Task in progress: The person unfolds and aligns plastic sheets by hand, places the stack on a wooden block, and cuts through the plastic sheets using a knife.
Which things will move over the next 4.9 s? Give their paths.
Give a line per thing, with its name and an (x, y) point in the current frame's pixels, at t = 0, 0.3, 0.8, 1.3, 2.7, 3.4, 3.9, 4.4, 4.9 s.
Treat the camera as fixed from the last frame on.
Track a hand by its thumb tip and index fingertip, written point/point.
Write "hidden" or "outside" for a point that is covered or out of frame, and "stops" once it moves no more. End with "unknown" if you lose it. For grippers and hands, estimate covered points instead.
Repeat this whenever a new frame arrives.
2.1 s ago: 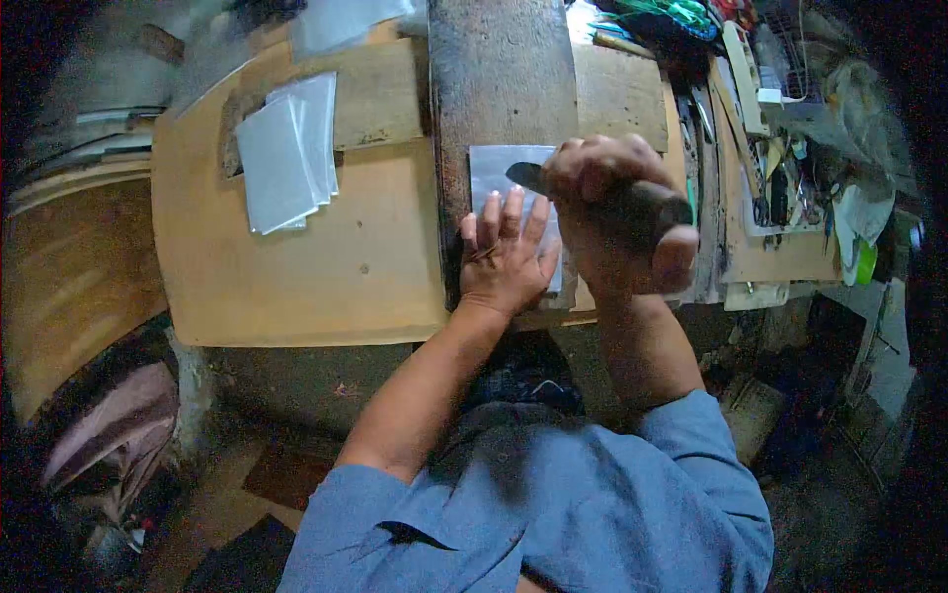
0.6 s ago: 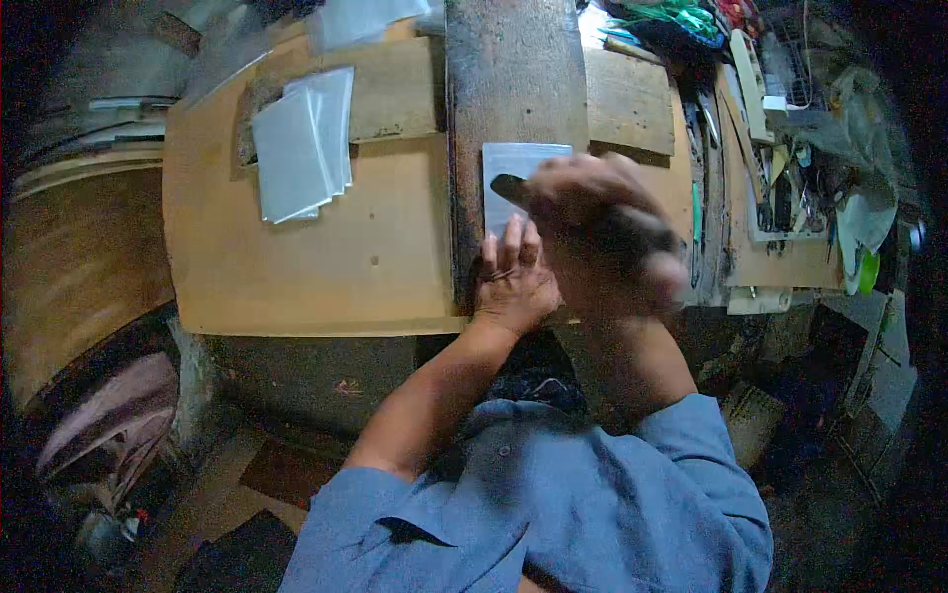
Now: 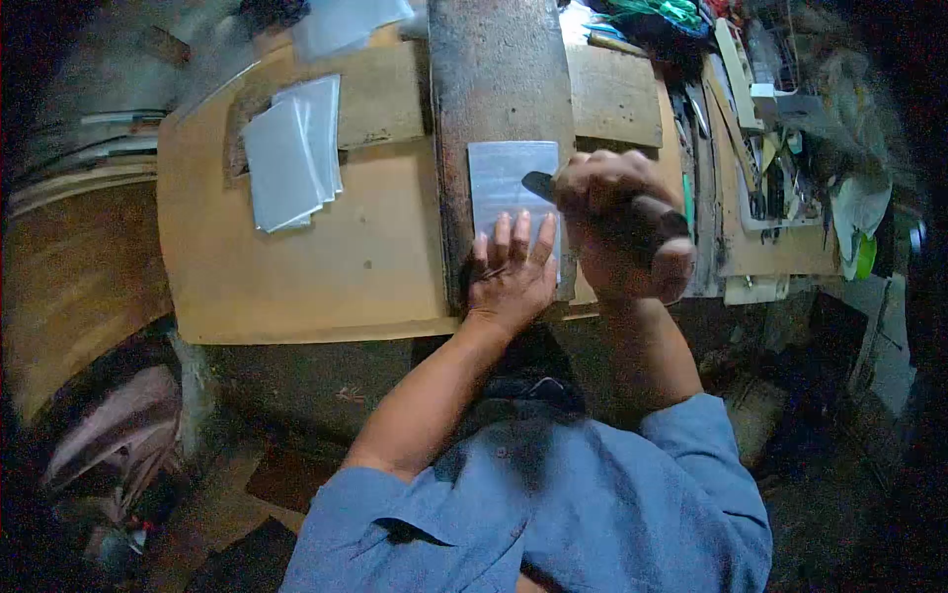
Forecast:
wooden-handled knife: (615, 212) (646, 205) (614, 247) (597, 228) (573, 243) (648, 263) (651, 252) (569, 288) (618, 288)
left hand: (548, 262)/(547, 221) (549, 263)/(551, 221) (544, 263)/(544, 224) (548, 265)/(545, 226) (547, 265)/(533, 237) (550, 264)/(548, 241) (545, 277)/(553, 248) (548, 286)/(542, 255) (549, 277)/(547, 254)
right hand: (695, 283)/(609, 186) (741, 269)/(648, 176) (731, 308)/(610, 222) (694, 277)/(589, 196) (638, 292)/(538, 213) (715, 307)/(638, 226) (709, 300)/(633, 224) (642, 365)/(549, 257) (707, 334)/(607, 235)

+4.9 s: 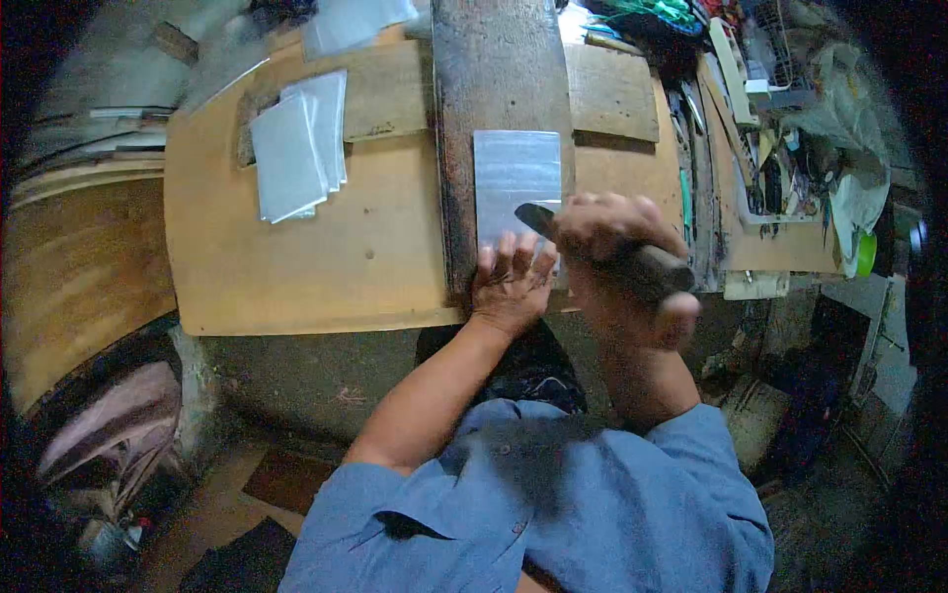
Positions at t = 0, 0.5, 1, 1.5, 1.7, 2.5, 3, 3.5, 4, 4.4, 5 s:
wooden-handled knife: (610, 252) (658, 250) (653, 263) (571, 253) (582, 270) (651, 274) (588, 314) (619, 300) (655, 299) (654, 316) (604, 320)
left hand: (548, 267)/(546, 243) (545, 261)/(554, 236) (547, 314)/(546, 265) (546, 318)/(533, 266) (545, 321)/(540, 267) (549, 321)/(545, 266) (542, 326)/(533, 278) (548, 323)/(541, 265) (550, 320)/(545, 264) (547, 330)/(540, 277) (546, 329)/(535, 279)
right hand: (701, 293)/(598, 204) (741, 309)/(659, 233) (717, 328)/(645, 237) (638, 305)/(553, 227) (655, 315)/(581, 235) (697, 331)/(635, 244) (650, 385)/(571, 296) (678, 362)/(611, 268) (712, 352)/(651, 278) (709, 371)/(645, 294) (677, 379)/(602, 302)

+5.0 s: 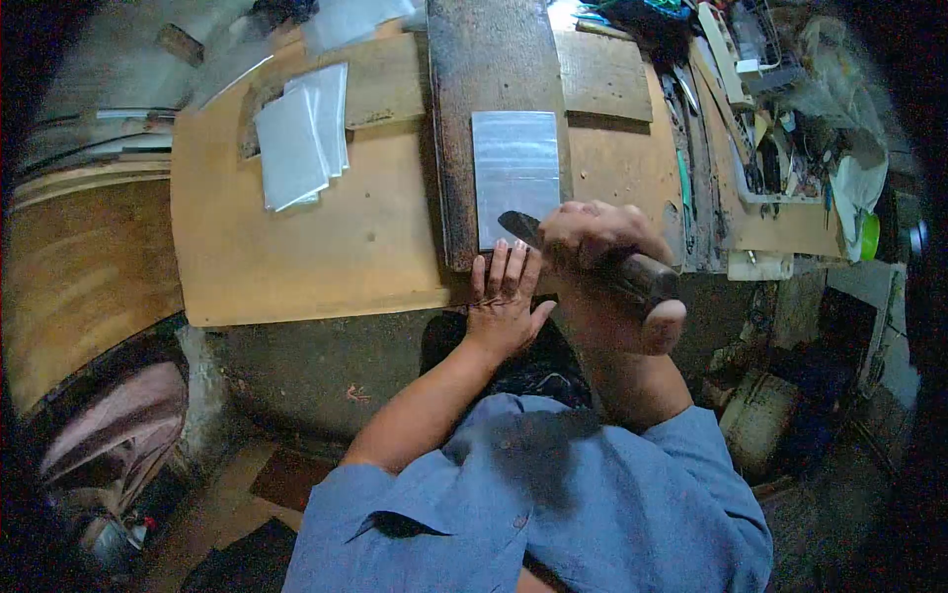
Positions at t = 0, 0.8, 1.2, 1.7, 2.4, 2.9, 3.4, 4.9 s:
wooden-handled knife: (595, 264) (656, 263) (648, 263) (596, 292) (584, 269) (635, 271) (603, 296) (652, 280)
left hand: (548, 308)/(535, 256) (551, 304)/(539, 248) (521, 265)/(525, 219) (487, 212)/(500, 165) unknown
right hand: (676, 321)/(593, 247) (723, 312)/(652, 245) (701, 309)/(629, 243) (667, 347)/(589, 275) (644, 309)/(577, 246) (704, 333)/(628, 252) (681, 356)/(600, 286) (720, 328)/(648, 262)

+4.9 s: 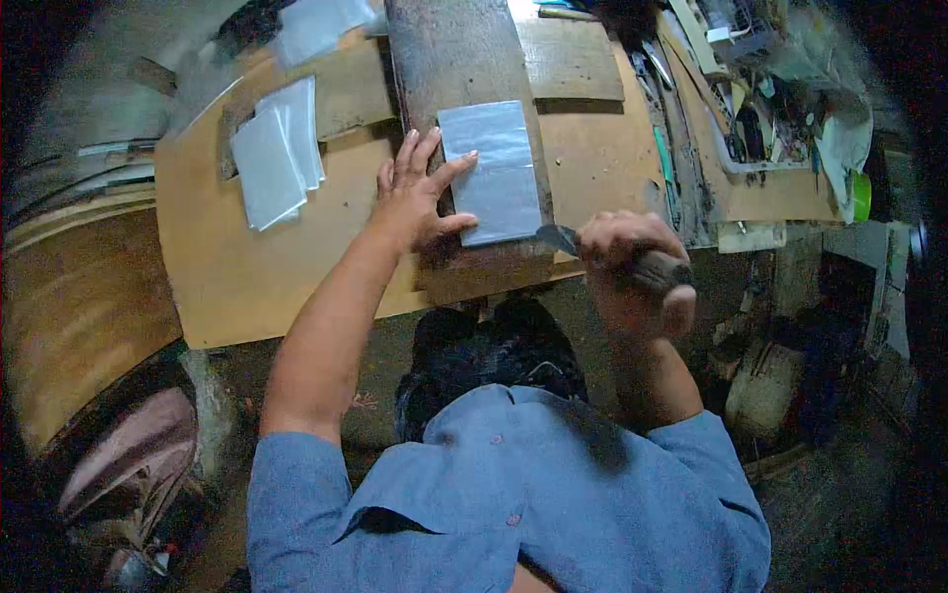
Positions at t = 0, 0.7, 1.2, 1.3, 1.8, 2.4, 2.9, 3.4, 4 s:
wooden-handled knife: (625, 261) (550, 290) (540, 280) (548, 275) (617, 264) (568, 250) (506, 155) (475, 58) (455, 124)
right hand: (701, 305)/(621, 243) (587, 337)/(520, 260) (596, 334)/(529, 265) (618, 324)/(543, 252) (696, 319)/(623, 249) (664, 324)/(578, 261) (555, 180)/(506, 149) (575, 57)/(465, 40) (526, 145)/(460, 124)

